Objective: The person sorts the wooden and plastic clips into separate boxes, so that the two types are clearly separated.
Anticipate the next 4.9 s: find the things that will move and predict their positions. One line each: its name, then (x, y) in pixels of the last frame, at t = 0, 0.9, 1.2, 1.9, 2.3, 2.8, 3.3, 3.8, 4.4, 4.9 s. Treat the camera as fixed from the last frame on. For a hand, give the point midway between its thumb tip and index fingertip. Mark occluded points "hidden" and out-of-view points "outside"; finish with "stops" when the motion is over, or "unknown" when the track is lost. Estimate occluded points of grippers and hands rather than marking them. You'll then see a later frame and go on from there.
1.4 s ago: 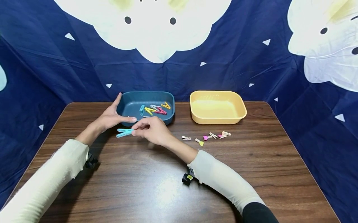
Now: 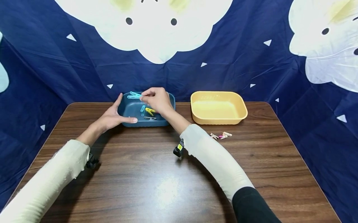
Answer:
light blue plastic clothespin: (135, 95) (136, 108) stops
right hand: (135, 97) (138, 100) (139, 101) (152, 103) (168, 101) (188, 98) (209, 98) (221, 100) (232, 98) (236, 100)

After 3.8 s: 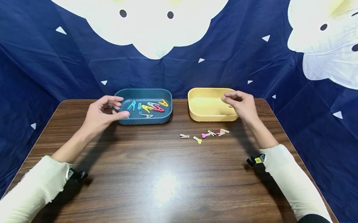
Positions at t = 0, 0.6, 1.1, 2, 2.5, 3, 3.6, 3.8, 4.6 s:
left hand: (119, 106) (140, 117) (155, 124) (177, 137) (181, 138) (180, 140) (179, 138) (179, 138) (181, 135)
right hand: (219, 97) (230, 95) (234, 97) (231, 102) (229, 102) stops

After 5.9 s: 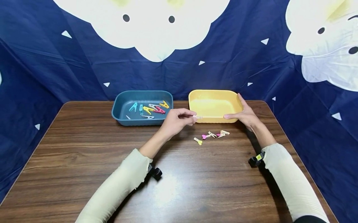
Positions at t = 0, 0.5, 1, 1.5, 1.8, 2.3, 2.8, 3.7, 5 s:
small white wooden clip: (198, 117) (203, 110) (210, 105) (215, 103) (218, 102) (218, 115) stops
left hand: (192, 118) (197, 110) (204, 106) (210, 104) (213, 103) (216, 103) (216, 104) (218, 110) (204, 130)

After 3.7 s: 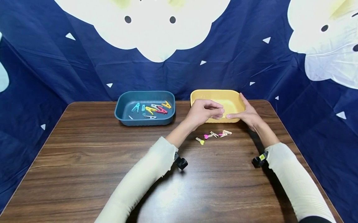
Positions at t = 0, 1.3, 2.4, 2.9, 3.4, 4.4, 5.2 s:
wooden clip with yellow heart: (200, 141) (200, 141) (200, 141) (200, 140) (200, 138) (206, 129) (215, 118)
left hand: (219, 110) (206, 130) (194, 140) (194, 141) (194, 140) (199, 129) (207, 119)

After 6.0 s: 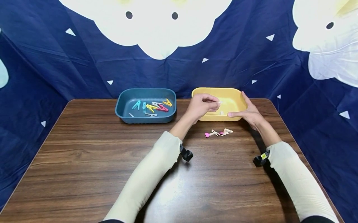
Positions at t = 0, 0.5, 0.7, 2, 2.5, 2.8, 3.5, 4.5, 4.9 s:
wooden clip with yellow heart: (222, 103) (225, 97) (225, 97) hidden hidden hidden (215, 111) stops
left hand: (216, 103) (217, 99) (217, 98) (221, 110) (220, 116) (221, 119) (217, 129) (204, 136) (204, 138)

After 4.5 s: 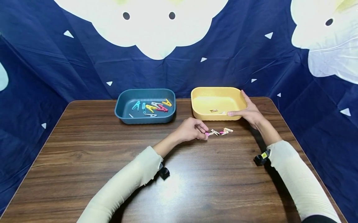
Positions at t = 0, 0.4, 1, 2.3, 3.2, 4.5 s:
wooden clip with pink heart: (209, 134) (209, 134) (210, 133) (216, 108) hidden hidden
left hand: (204, 136) (204, 138) (205, 137) (211, 112) (209, 100) (218, 126)

